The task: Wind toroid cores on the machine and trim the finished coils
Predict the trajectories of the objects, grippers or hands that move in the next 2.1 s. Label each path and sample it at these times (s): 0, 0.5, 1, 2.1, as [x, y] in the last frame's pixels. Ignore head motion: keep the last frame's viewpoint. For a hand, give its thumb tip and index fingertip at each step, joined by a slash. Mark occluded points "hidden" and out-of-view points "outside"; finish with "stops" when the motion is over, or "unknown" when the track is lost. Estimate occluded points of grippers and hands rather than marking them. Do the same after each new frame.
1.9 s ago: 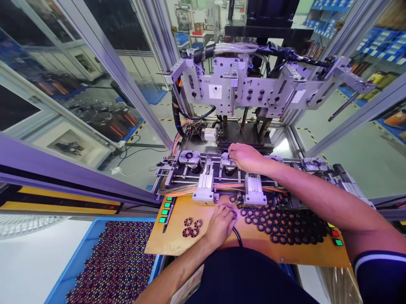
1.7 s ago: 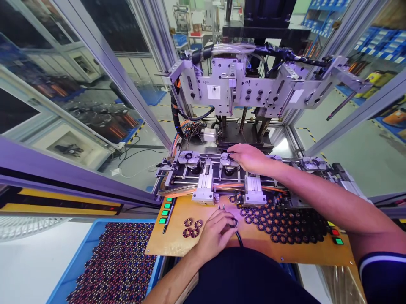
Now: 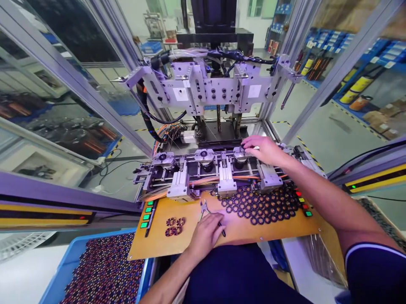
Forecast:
black unwound toroid core: [243, 148] [242, 149] [242, 150] [237, 155]
black unwound toroid core: hidden [227, 215] [225, 218] [210, 241]
left hand: [224, 226]/[226, 217] [228, 219]/[229, 217] [228, 221]/[227, 222] [209, 247]/[210, 234]
right hand: [243, 153]/[240, 156] [244, 150]/[240, 153] [248, 152]/[240, 153] [215, 242]/[207, 240]

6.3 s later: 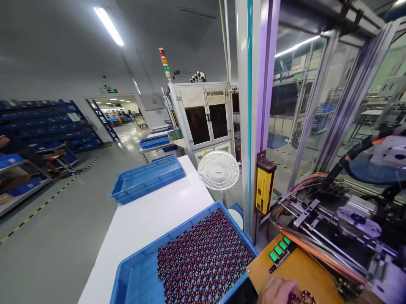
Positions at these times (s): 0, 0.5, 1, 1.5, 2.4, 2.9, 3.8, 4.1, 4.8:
red wire-wound toroid coil: hidden [276, 301] outside hidden hidden hidden hidden hidden hidden

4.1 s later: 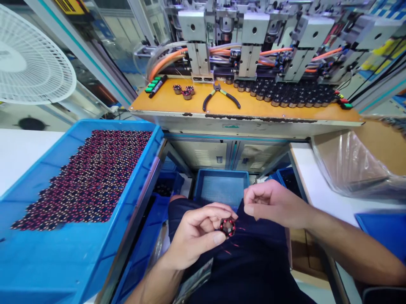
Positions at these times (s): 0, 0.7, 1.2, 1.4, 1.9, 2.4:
red wire-wound toroid coil: [228, 227] [230, 232] [233, 234] [232, 238] [229, 238] [222, 240]
left hand: [227, 238]/[232, 217] [230, 243]/[231, 223] [232, 247]/[233, 226] [230, 251]/[232, 230] [232, 261]/[234, 229] [219, 263]/[229, 231]
right hand: [238, 213]/[249, 215] [235, 217]/[243, 223] [238, 222]/[241, 232] [239, 225]/[242, 237] [242, 233]/[247, 244] [239, 246]/[232, 241]

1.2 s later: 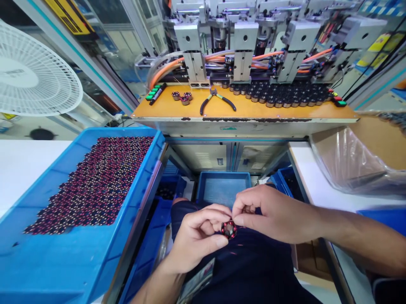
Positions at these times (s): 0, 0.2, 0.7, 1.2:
red wire-wound toroid coil: [229, 230] [228, 233] [225, 233] [218, 234]
left hand: [229, 242]/[229, 222] [227, 245]/[228, 226] [228, 254]/[230, 224] [214, 255]/[224, 226]
right hand: [235, 218]/[237, 228] [235, 221]/[238, 232] [238, 228]/[243, 239] [234, 239]/[227, 235]

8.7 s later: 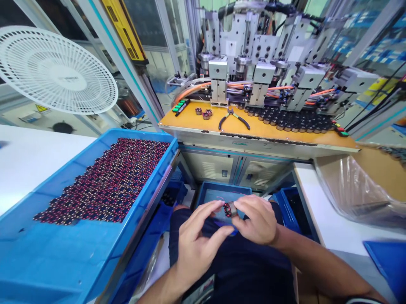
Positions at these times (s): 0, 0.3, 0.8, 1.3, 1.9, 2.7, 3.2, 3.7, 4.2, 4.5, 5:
red wire-wound toroid coil: [230, 209] [228, 216] [224, 217] [225, 212] [220, 222] [193, 212] [188, 216] [201, 215] [207, 210] [205, 213] [200, 213]
green and black cutting pliers: [232, 117] [232, 117] [232, 117] [232, 117] [232, 117] [226, 121] [237, 124] [244, 128] [242, 217] [235, 218] [233, 234]
left hand: [228, 226]/[221, 204] [230, 225]/[232, 209] [227, 226]/[229, 211] [221, 220]/[229, 209] [218, 230]/[225, 220] [192, 219]/[185, 205] [190, 222]/[188, 212] [201, 227]/[200, 218] [206, 218]/[209, 207] [204, 221]/[208, 209] [199, 218]/[201, 208]
right hand: [234, 210]/[231, 208] [236, 223]/[230, 211] [246, 210]/[248, 221] [237, 224]/[241, 219] [234, 231]/[231, 227] [214, 121]/[233, 111] [238, 138]/[242, 128] [247, 149]/[245, 129] [236, 252]/[226, 223] [233, 245]/[212, 218] [240, 262]/[218, 230]

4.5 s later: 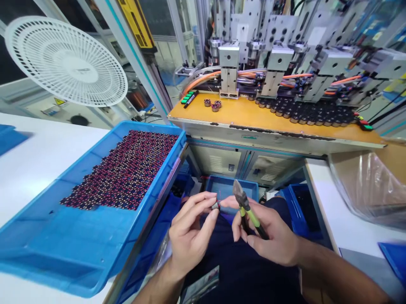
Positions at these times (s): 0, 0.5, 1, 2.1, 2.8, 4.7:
red wire-wound toroid coil: [215, 205] [211, 205] [213, 208] [214, 205] [216, 206] [178, 222]
green and black cutting pliers: [246, 212] [241, 226] [236, 226] [240, 222] [245, 223] hidden
left hand: [214, 212]/[219, 201] [210, 209]/[212, 200] [211, 214]/[216, 203] [213, 212]/[217, 201] [215, 217]/[198, 198] [172, 228]/[181, 215]
right hand: [245, 238]/[223, 211] [250, 254]/[228, 222] [248, 250]/[222, 218] [247, 248]/[239, 242] [262, 256]/[239, 216] unknown

